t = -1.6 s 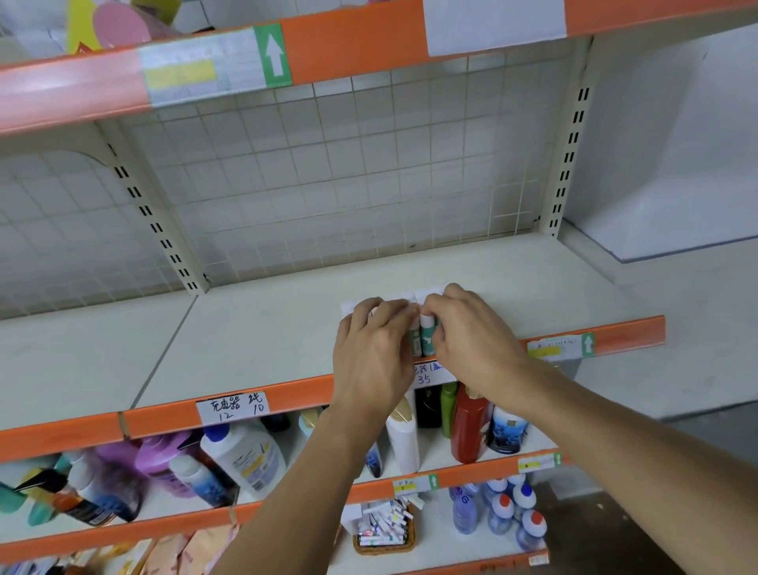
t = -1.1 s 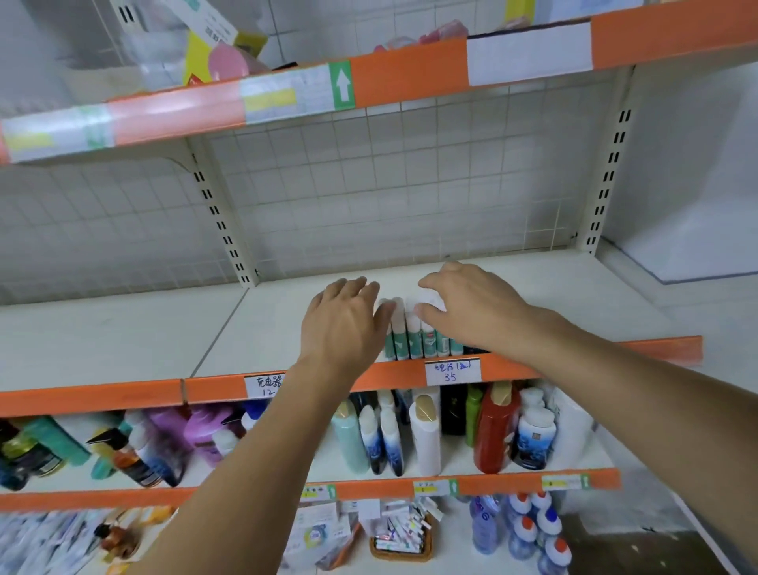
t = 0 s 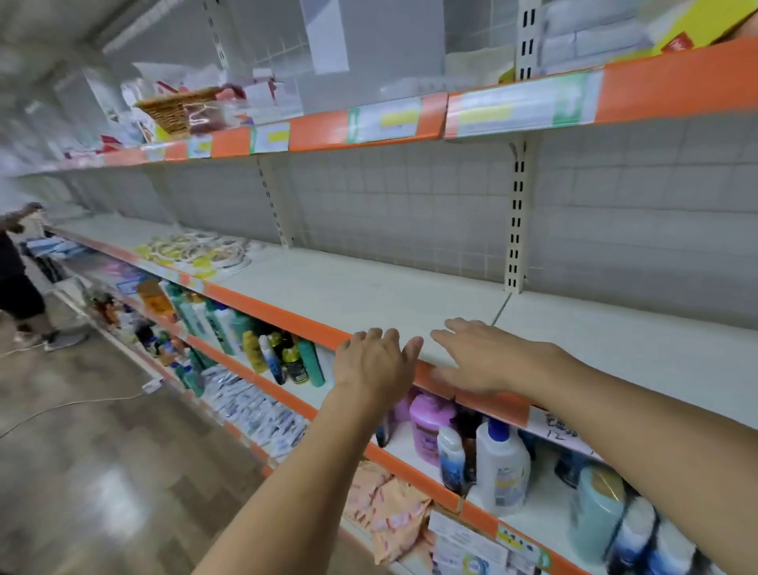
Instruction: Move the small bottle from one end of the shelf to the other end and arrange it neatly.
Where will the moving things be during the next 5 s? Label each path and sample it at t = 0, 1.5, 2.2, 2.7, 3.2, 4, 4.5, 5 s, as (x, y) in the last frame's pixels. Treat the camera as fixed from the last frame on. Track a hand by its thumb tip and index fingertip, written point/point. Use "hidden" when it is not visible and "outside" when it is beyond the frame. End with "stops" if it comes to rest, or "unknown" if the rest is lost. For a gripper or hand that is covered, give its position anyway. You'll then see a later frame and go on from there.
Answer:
green glue stick with white cap: hidden hidden hidden (155, 258) (151, 252) (166, 251) (164, 241) (163, 239)
left hand: (416, 336)/(391, 338) (149, 270)/(139, 281) (139, 260)/(138, 263) (142, 241)/(148, 236) (166, 240)/(174, 237) (171, 240)/(175, 235) (171, 242)/(172, 237) (156, 239)/(167, 235)
right hand: (430, 369)/(432, 335) (150, 292)/(157, 284) (141, 257)/(148, 252) (152, 249)/(155, 246) (147, 250)/(155, 251) (161, 250)/(166, 248) (162, 243)/(164, 233) (159, 242)/(161, 233)

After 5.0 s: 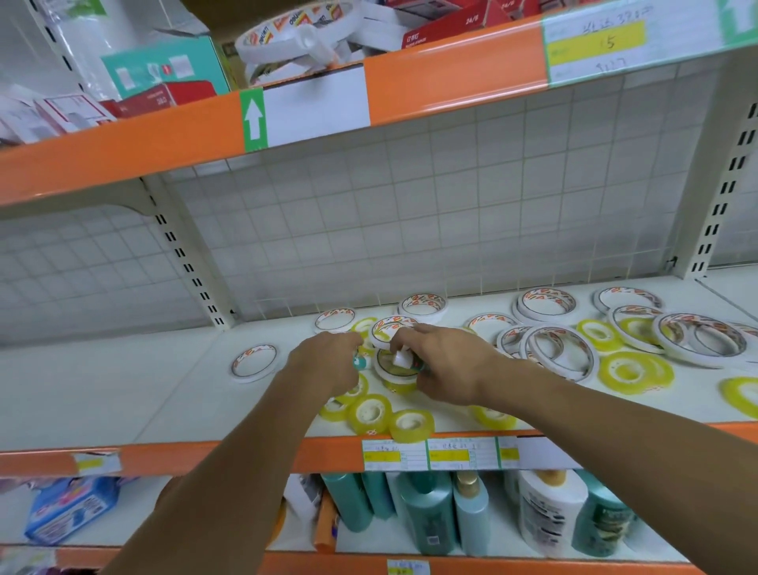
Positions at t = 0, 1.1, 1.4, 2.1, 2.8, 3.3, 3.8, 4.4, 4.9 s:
green glue stick with white cap: (409, 360) (467, 330) (577, 328) outside outside outside hidden hidden hidden
green glue stick with white cap: (359, 363) (423, 322) (531, 310) outside outside outside hidden hidden hidden
left hand: (348, 369)/(358, 347) (411, 323)/(412, 311) (506, 312)/(522, 295) outside outside outside unknown
right hand: (420, 372)/(393, 345) (487, 329)/(465, 318) (598, 323)/(562, 306) outside outside unknown

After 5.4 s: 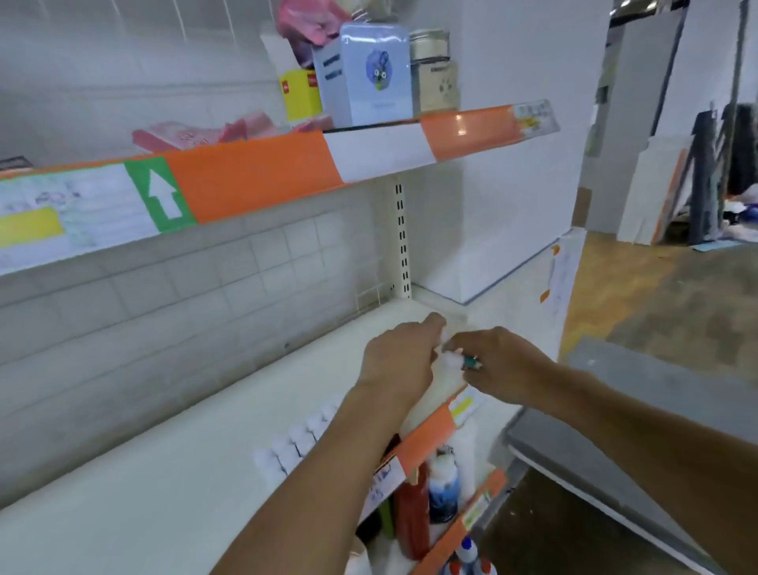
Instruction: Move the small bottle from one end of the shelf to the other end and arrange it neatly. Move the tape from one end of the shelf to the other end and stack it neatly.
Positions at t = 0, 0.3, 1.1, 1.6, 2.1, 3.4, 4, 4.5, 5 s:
green glue stick with white cap: (462, 360) (422, 358) (400, 389) (402, 403) (400, 408) (397, 419) (397, 421) hidden hidden
green glue stick with white cap: hidden hidden (383, 381) (390, 416) hidden (390, 438) (385, 432) hidden hidden
left hand: (430, 344)/(442, 317) (387, 341)/(395, 308) (401, 379)/(387, 356) (399, 411)/(390, 404) (385, 428)/(383, 412) (372, 452)/(373, 412) (336, 491)/(289, 444) (257, 569)/outside outside
right hand: (468, 369)/(441, 351) (423, 367)/(401, 349) (395, 405)/(392, 376) (398, 413)/(393, 386) (393, 419)/(392, 389) (403, 430)/(379, 395) (409, 436)/(387, 382) (313, 541)/(291, 469) outside

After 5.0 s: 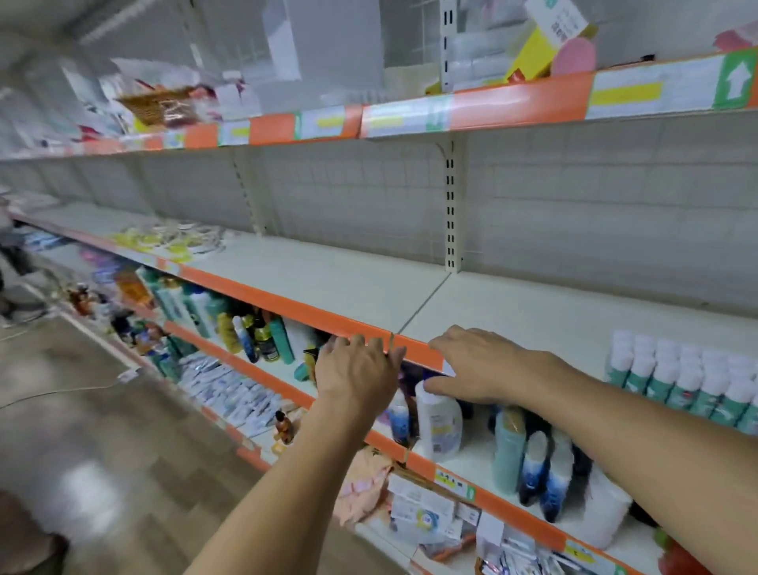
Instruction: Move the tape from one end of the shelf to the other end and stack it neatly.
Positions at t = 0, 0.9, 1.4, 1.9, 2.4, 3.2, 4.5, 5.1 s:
small yellow tape roll: hidden hidden (184, 258) (184, 258) (184, 258) (184, 258) (188, 240) (214, 247)
white tape roll with printed core: hidden (203, 242) (203, 242) (203, 242) (203, 242) (202, 246) (208, 243) (233, 250)
left hand: (400, 343)/(372, 348) (220, 293)/(208, 306) (179, 272)/(168, 286) (150, 255)/(143, 262) (168, 245)/(166, 248) (177, 253)/(184, 241) (186, 241)/(189, 238) (211, 247)/(216, 243)
right hand: (423, 382)/(435, 359) (236, 323)/(247, 312) (195, 287)/(202, 282) (158, 271)/(171, 265) (173, 253)/(184, 245) (187, 255)/(195, 254) (193, 241)/(200, 239) (215, 251)/(223, 249)

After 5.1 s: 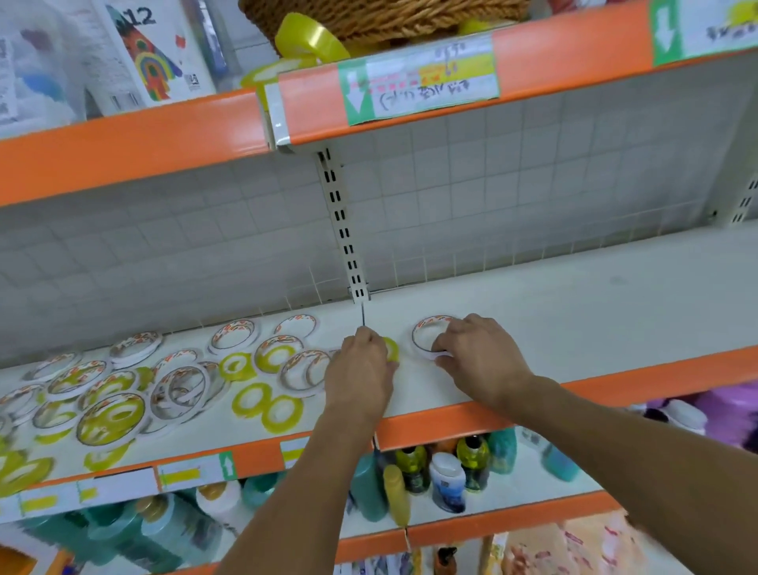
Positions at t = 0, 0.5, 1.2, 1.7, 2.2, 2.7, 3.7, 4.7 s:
small yellow tape roll: (387, 350) (414, 360) (420, 357) (504, 336) (667, 319) outside outside outside
white tape roll with printed core: (436, 336) (454, 352) (464, 349) (563, 332) (743, 319) outside outside outside
left hand: (396, 352)/(379, 341) (421, 362)/(407, 357) (430, 362)/(413, 338) (516, 343)/(499, 311) (688, 325)/(664, 295) outside outside outside
right hand: (435, 352)/(428, 342) (453, 373)/(450, 361) (451, 371)/(468, 328) (549, 355)/(564, 308) (727, 341)/(739, 298) outside outside outside

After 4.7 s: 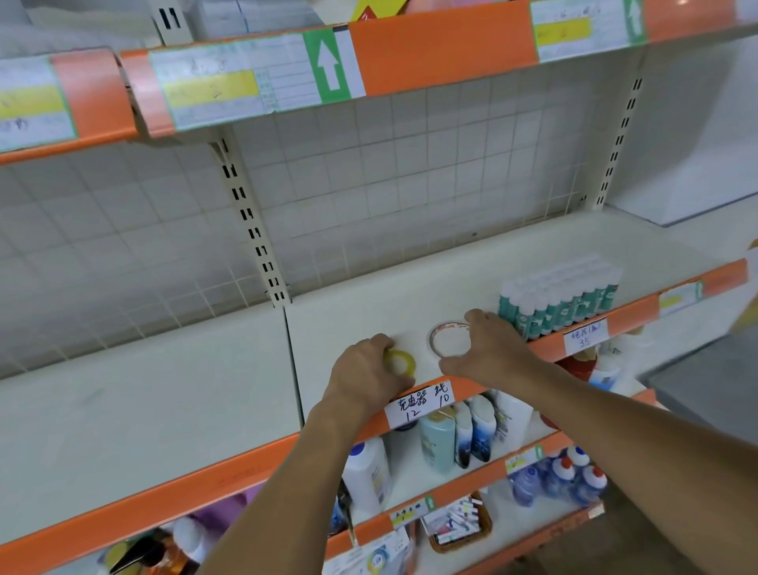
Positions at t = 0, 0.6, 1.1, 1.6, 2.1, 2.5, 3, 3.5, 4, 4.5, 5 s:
left hand: (410, 374)/(391, 339) (413, 377)/(389, 341) (364, 379)/(337, 368) (103, 516)/(84, 531) outside outside outside outside outside outside outside
right hand: (438, 362)/(465, 321) (438, 361)/(465, 324) (408, 364)/(428, 316) (163, 497)/(169, 450) outside outside outside outside outside outside outside

